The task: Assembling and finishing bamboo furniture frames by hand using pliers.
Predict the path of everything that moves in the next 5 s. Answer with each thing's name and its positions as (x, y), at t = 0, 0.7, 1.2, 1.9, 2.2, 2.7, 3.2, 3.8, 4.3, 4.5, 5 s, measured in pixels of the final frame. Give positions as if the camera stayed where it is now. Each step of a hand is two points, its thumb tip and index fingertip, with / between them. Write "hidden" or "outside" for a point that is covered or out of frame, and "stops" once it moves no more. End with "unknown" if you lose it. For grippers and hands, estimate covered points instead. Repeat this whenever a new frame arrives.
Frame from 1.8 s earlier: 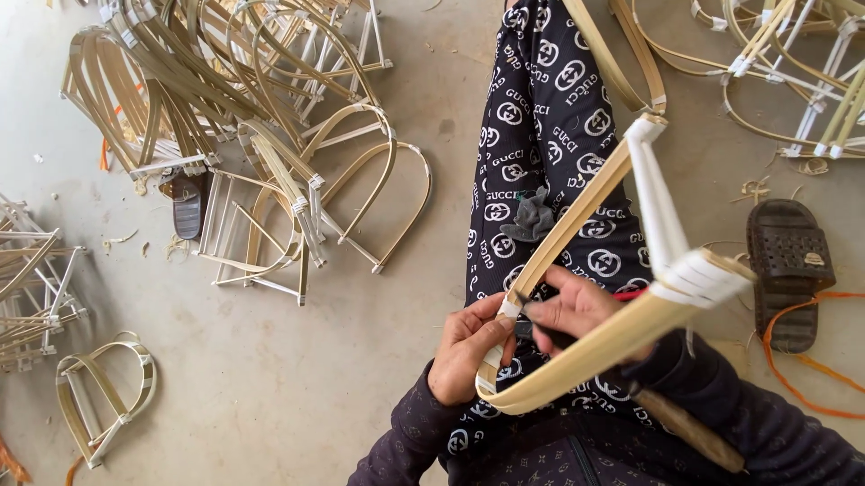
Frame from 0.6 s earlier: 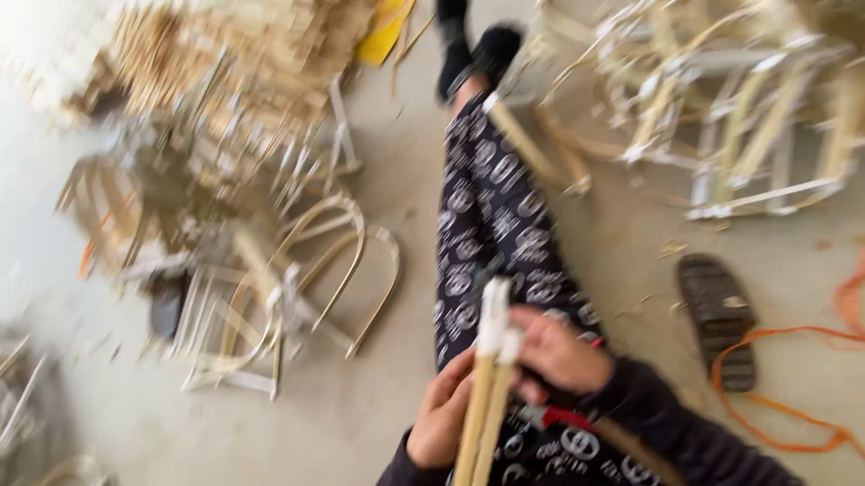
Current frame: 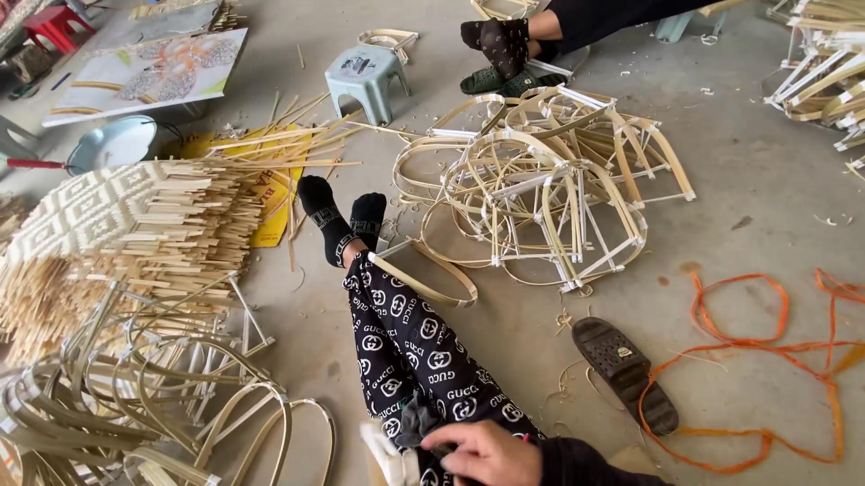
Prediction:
arched bamboo frame with white crossbars: (442, 481) (445, 404) (468, 441) outside outside outside outside outside outside outside outside
red-handled pruning shears: outside outside outside outside outside (537, 429) outside outside outside outside outside
knife with wooden handle: outside (590, 439) stops
right hand: (449, 461)/(427, 448) (490, 403)/(471, 383) (472, 408)/(455, 402) outside outside (519, 470)/(499, 415) outside/(457, 479) outside outside outside outside

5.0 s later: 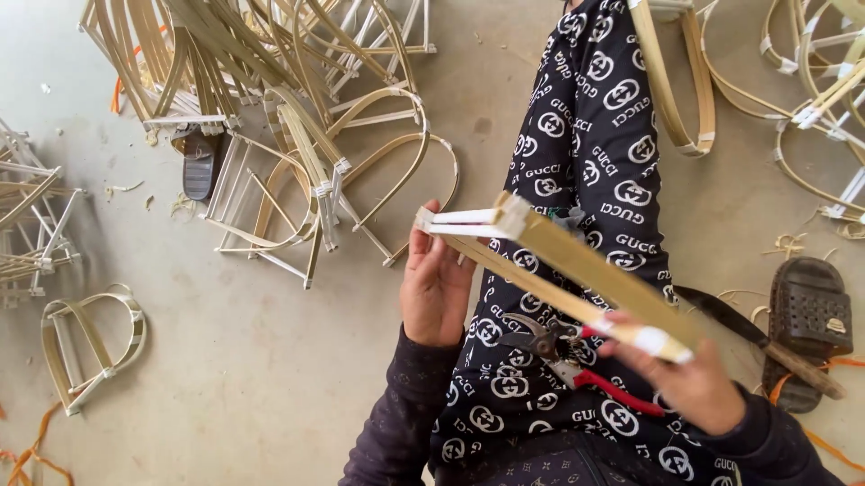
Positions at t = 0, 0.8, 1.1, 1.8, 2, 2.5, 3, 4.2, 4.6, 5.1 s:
arched bamboo frame with white crossbars: (568, 263) (688, 296) (625, 236) (684, 289) (718, 324) (667, 304) (657, 314) (596, 252) (582, 245) (546, 267)
knife with wooden handle: (760, 339) (754, 311) (755, 305) (679, 428) (691, 428) (694, 421) (689, 420) (658, 424) (684, 436) (615, 423)
left hand: (437, 240)/(436, 205) (562, 286)/(590, 283) (558, 286)/(583, 273) (550, 281)/(576, 273) (549, 289)/(574, 279) (541, 292)/(566, 282) (534, 287)/(556, 276) (507, 271)/(523, 258) (469, 265)/(484, 252) (521, 378)/(528, 347)
right hand: (626, 354)/(611, 318) (730, 297)/(746, 283) (728, 304)/(747, 297) (585, 342)/(573, 299) (588, 332)/(572, 299) (590, 316)/(577, 288) (577, 328)/(561, 299) (582, 331)/(564, 290) (615, 359)/(572, 307) (542, 355)/(521, 326)

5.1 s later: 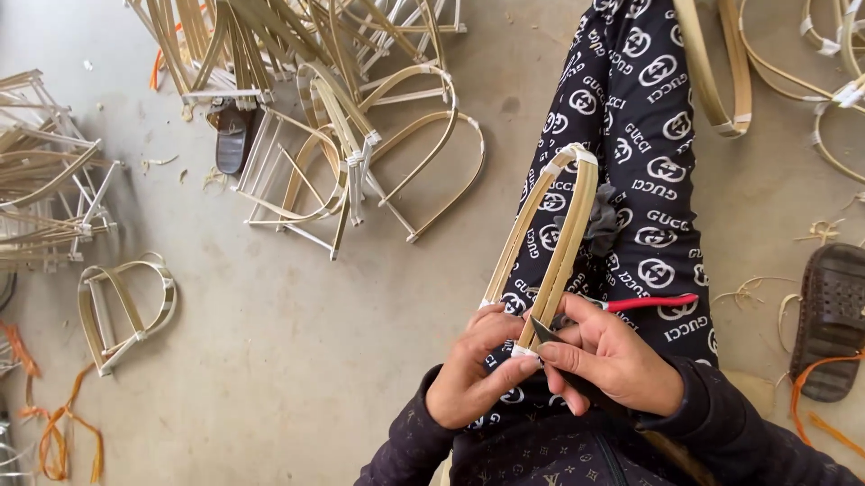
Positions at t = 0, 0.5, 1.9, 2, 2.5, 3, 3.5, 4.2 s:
arched bamboo frame with white crossbars: (554, 257) (565, 261) (556, 260) (558, 259) (558, 260) (578, 211) (649, 243) outside
knife with wooden handle: (622, 412) (647, 416) (636, 431) (640, 426) (635, 436) (634, 406) stops
left hand: (528, 366)/(535, 336) (521, 358)/(531, 351) (511, 355)/(525, 350) (512, 357)/(526, 351) (517, 370)/(527, 359) (514, 349)/(532, 317) (512, 323)/(543, 293) (462, 256)/(467, 247)
right hand: (548, 344)/(527, 315) (562, 347)/(534, 320) (560, 336)/(528, 280) (556, 353)/(521, 293) (560, 355)/(527, 289) (629, 310)/(601, 263) (697, 301)/(679, 280) outside

